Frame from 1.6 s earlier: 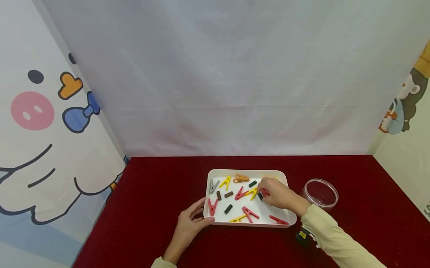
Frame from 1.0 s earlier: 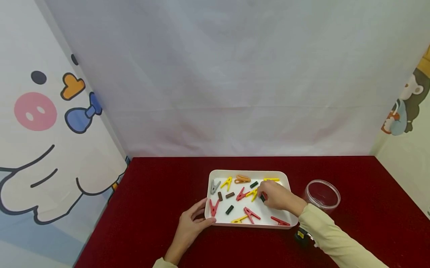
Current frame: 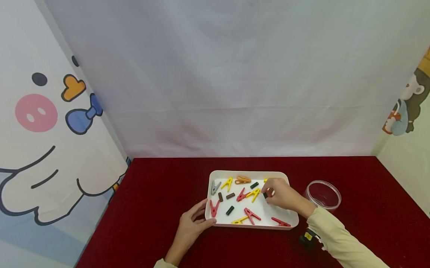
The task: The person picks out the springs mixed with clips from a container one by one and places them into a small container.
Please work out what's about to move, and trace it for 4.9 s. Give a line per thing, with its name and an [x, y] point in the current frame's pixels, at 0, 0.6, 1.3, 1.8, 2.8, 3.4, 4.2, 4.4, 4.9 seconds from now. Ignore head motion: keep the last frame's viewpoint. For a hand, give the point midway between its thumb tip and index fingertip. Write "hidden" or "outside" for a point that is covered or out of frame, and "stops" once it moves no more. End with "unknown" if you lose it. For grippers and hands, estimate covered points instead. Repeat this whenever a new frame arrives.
dark green coil spring: [265, 195] [266, 195] [269, 196] [272, 196] [278, 196] [281, 195] [289, 194] [292, 193] [296, 193]
right hand: [258, 193] [259, 193] [262, 194] [264, 194] [270, 194] [274, 194] [281, 192] [284, 192] [288, 191]

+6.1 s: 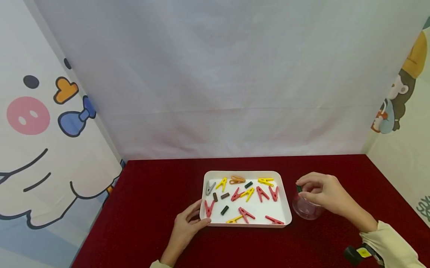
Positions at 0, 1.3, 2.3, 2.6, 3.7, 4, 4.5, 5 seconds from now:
dark green coil spring: [299, 189] [309, 190] [313, 190] [314, 190] [312, 199] stops
right hand: [291, 187] [298, 186] [302, 188] [303, 188] [298, 187] [294, 186] [287, 187] [279, 188]

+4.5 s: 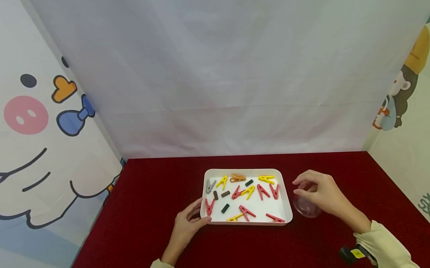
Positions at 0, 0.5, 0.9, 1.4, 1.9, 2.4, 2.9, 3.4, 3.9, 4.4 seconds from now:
right hand: [287, 185] [280, 186] [276, 185] [271, 186] [266, 186] [259, 188] [254, 190] [247, 193] [242, 193] [236, 196]

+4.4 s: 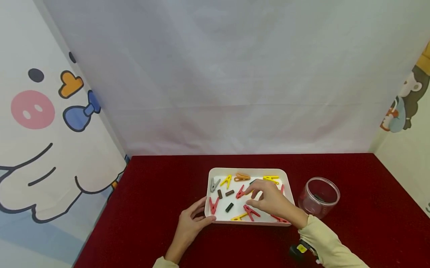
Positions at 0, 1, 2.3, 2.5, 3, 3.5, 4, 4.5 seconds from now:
dark green coil spring: [229, 208] [229, 208] [229, 207] [228, 206] [230, 206] [234, 204] [238, 203] [241, 202]
right hand: [241, 195] [232, 199] [223, 205] [224, 205] [226, 203] [229, 202] [233, 200] [236, 200]

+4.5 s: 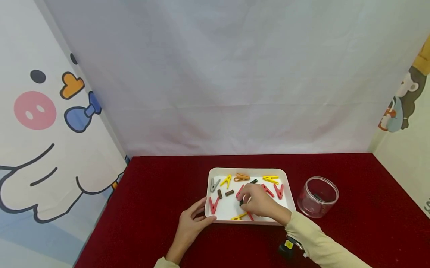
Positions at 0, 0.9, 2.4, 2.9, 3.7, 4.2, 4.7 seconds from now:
dark green coil spring: [241, 202] [248, 200] [259, 199] [263, 198] [268, 198] [272, 197] [276, 197]
right hand: [236, 200] [242, 198] [252, 197] [256, 197] [261, 196] [265, 195] [268, 196]

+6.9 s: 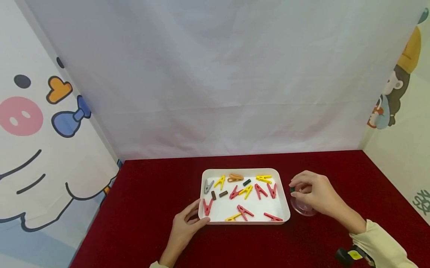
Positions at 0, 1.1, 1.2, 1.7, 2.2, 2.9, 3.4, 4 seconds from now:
dark green coil spring: [292, 190] [302, 187] [303, 187] [309, 188] [312, 188] hidden hidden hidden
right hand: [284, 188] [294, 185] [295, 185] [300, 185] [302, 186] [302, 185] [297, 182] [287, 180]

